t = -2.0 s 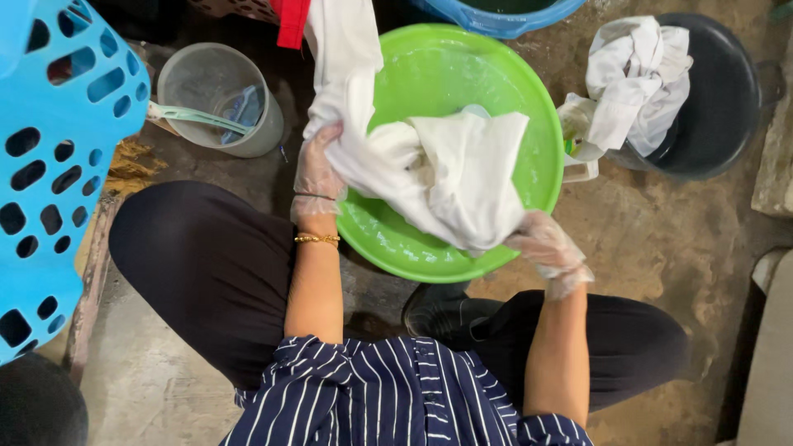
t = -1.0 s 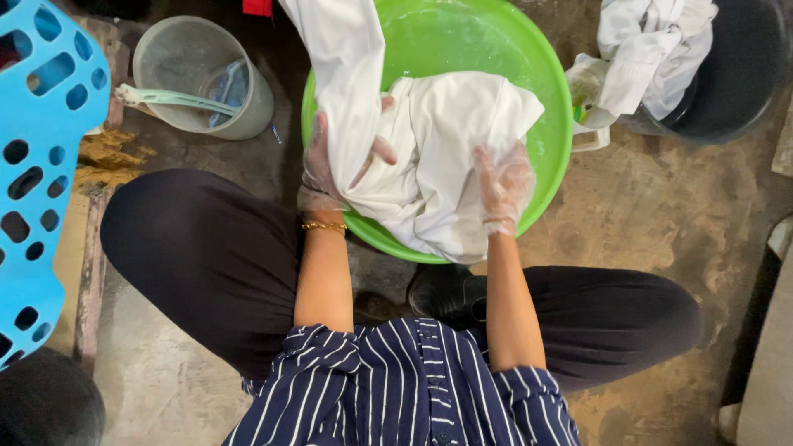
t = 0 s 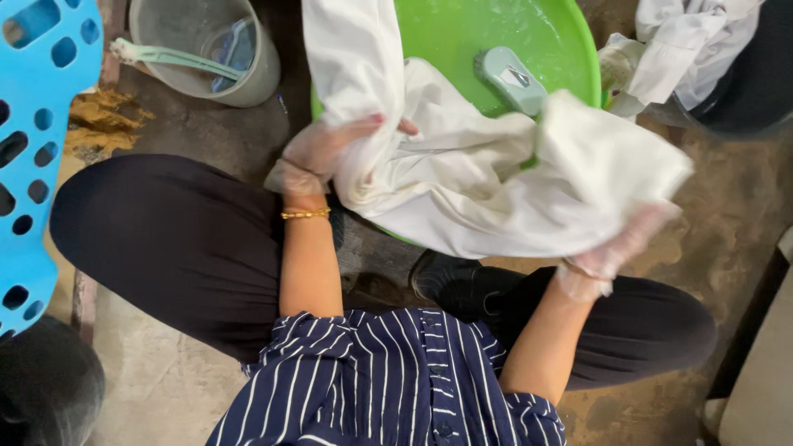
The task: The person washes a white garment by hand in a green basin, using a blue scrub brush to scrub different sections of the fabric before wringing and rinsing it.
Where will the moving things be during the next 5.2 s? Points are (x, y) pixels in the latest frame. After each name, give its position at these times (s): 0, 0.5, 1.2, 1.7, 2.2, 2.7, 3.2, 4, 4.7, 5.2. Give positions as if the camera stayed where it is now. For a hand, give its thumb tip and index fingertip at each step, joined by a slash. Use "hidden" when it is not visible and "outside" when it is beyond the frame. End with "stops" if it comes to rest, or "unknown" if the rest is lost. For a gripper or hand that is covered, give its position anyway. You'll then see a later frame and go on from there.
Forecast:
white garment: (471, 173) (567, 100) (468, 99) (448, 118) (491, 76) (465, 73) (454, 84) (456, 92) (491, 91) (450, 92)
left hand: (382, 132)/(408, 122) (446, 57)/(461, 29) (433, 97)/(408, 84) (369, 31)/(387, 21) outside (335, 51)/(293, 50) (275, 12)/(296, 2) (464, 185)/(439, 140) (443, 112)/(432, 69) (428, 173)/(421, 159)
right hand: (614, 202)/(615, 173) (647, 153)/(652, 121) (463, 152)/(483, 137) (481, 136)/(479, 117) (649, 75)/(664, 52) (499, 153)/(505, 134) (523, 145)/(545, 130) (537, 134)/(549, 129) (622, 137)/(575, 99) (463, 137)/(483, 114)

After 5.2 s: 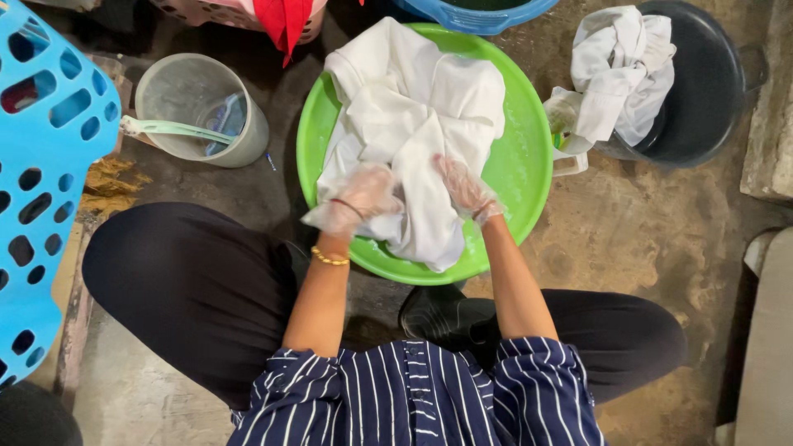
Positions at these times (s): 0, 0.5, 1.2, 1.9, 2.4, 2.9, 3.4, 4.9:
white garment: (411, 134) (409, 133) (412, 124) (411, 134) (425, 133) (428, 124) (428, 125) (420, 98)
crumpled white shirt: (622, 72) (622, 72) (622, 72) (622, 72) (622, 72) (622, 72) (622, 72) (646, 39)
left hand: (398, 205)/(392, 194) (382, 202)/(374, 212) (397, 174)/(395, 174) (412, 176)/(405, 158) (384, 201)/(374, 176) (331, 84)/(315, 78) (416, 143)/(431, 135) (397, 133)/(411, 102)
right hand: (427, 171)/(444, 151) (421, 192)/(425, 160) (467, 167)/(459, 156) (439, 172)/(432, 173) (539, 135)/(537, 144) (515, 165)/(518, 163) (439, 208)/(434, 173) (670, 86)/(677, 82)

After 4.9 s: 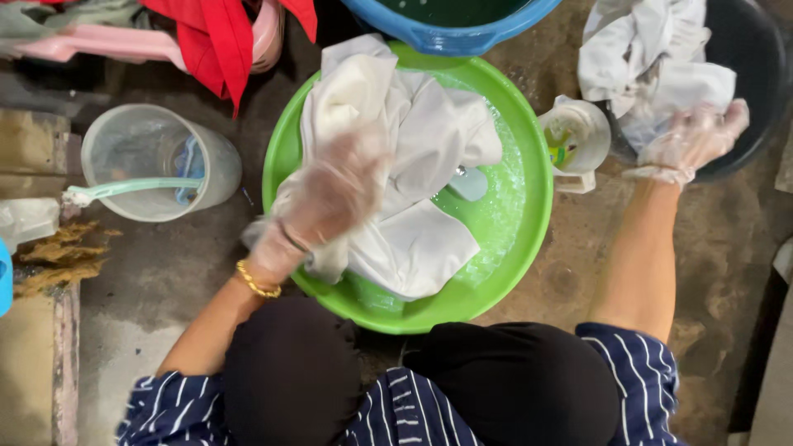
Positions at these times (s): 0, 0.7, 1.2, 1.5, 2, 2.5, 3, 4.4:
white garment: (394, 167) (386, 160) (366, 175) (381, 194) (389, 187) (378, 190) (400, 194) (402, 187)
light blue scrub brush: (466, 182) (462, 168) (460, 156) (522, 170) (477, 207) (395, 179) (502, 83) hidden
crumpled white shirt: (650, 68) (617, 88) stops
left hand: (373, 207)/(384, 173) (378, 172)/(383, 156) (376, 173)/(390, 150) (394, 164)/(407, 152) (329, 123)/(312, 120) (349, 125)/(321, 96) (393, 190)/(415, 168) (420, 194)/(430, 178)
right hand: (681, 110)/(689, 105) (466, 215)/(468, 207) (454, 183)/(473, 151) (504, 195)/(510, 173) (470, 218)/(473, 204) (402, 202)/(421, 169) (506, 115)/(515, 71) unknown

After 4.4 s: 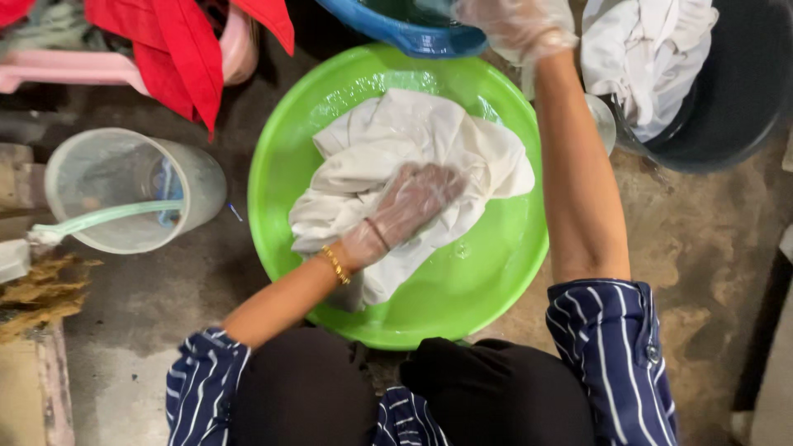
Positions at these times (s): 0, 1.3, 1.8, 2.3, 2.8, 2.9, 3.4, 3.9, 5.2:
light blue scrub brush: hidden (486, 123) (465, 98) (440, 69) (568, 124) (595, 125) (563, 139) (446, 155) (513, 134)
left hand: (422, 186)/(432, 169) (393, 214)/(388, 191) (392, 202)/(390, 178) (393, 196)/(374, 187) (394, 188)/(379, 174) (400, 175)/(390, 161) (387, 197)/(396, 177) (396, 207)/(393, 208) (399, 206)/(399, 199)

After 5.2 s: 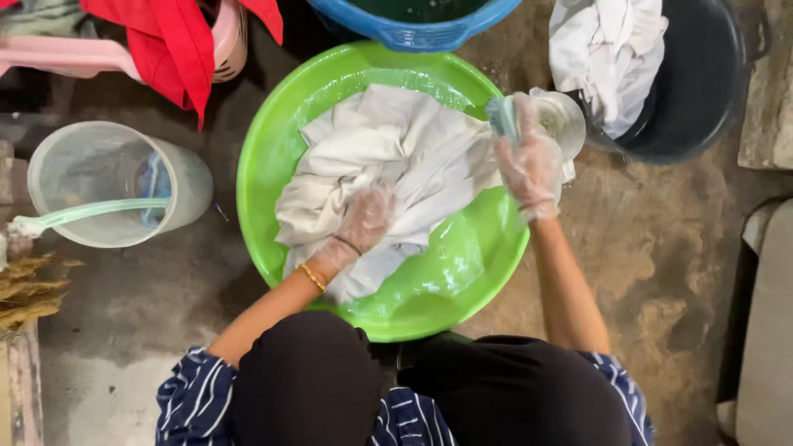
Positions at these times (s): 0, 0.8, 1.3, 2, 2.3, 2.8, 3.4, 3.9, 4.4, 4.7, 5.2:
white garment: (384, 180) (386, 172) (386, 166) (390, 162) (386, 173) (392, 166) (387, 178) (388, 164) (388, 165) (383, 172) (391, 160)
light blue scrub brush: (506, 126) (445, 145) (407, 192) (402, 186) (443, 156) (417, 185) (472, 154) (542, 137) (394, 198) (455, 151) (407, 195)
left hand: (391, 198)/(392, 191) (388, 215)/(382, 202) (380, 212)/(383, 198) (386, 206)/(384, 197) (383, 207)/(380, 198) (382, 205)/(375, 197) (382, 209)/(381, 199) (414, 214)/(413, 197) (378, 210)/(366, 196) (377, 214)/(376, 202) (376, 217)/(384, 211)
right hand: (502, 134)/(517, 96) (455, 168)/(447, 129) (425, 186)/(401, 154) (429, 183)/(415, 146) (450, 170)/(438, 128) (436, 176)/(417, 143) (458, 174)/(449, 135) (531, 135)/(562, 101) (406, 191)/(399, 165) (454, 168)/(438, 133) (424, 187)/(406, 161)

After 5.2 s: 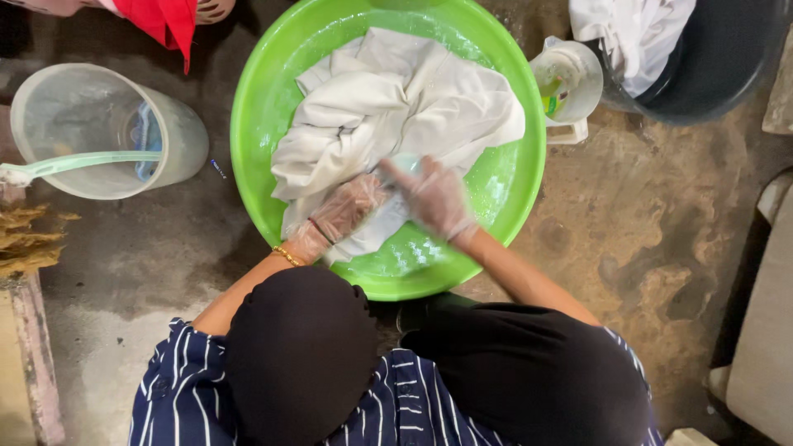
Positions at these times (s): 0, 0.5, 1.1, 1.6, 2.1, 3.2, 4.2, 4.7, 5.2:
light blue scrub brush: (406, 171) (495, 108) (498, 125) (430, 143) (417, 159) (475, 139) (509, 110) (463, 130) (427, 133)
left hand: (374, 194)/(384, 187) (382, 197)/(381, 196) (388, 180)/(383, 177) (379, 196)/(375, 190) (375, 195)/(369, 195) (390, 167)/(382, 157) (401, 177)/(403, 168) (394, 186)/(388, 168) (391, 187)/(385, 182)
right hand: (425, 162)/(406, 134) (480, 124)/(475, 89) (481, 149)/(510, 110) (447, 144)/(437, 103) (440, 158)/(427, 120) (469, 148)/(479, 104) (489, 122)/(504, 89) (448, 142)/(467, 92) (429, 150)/(411, 117)

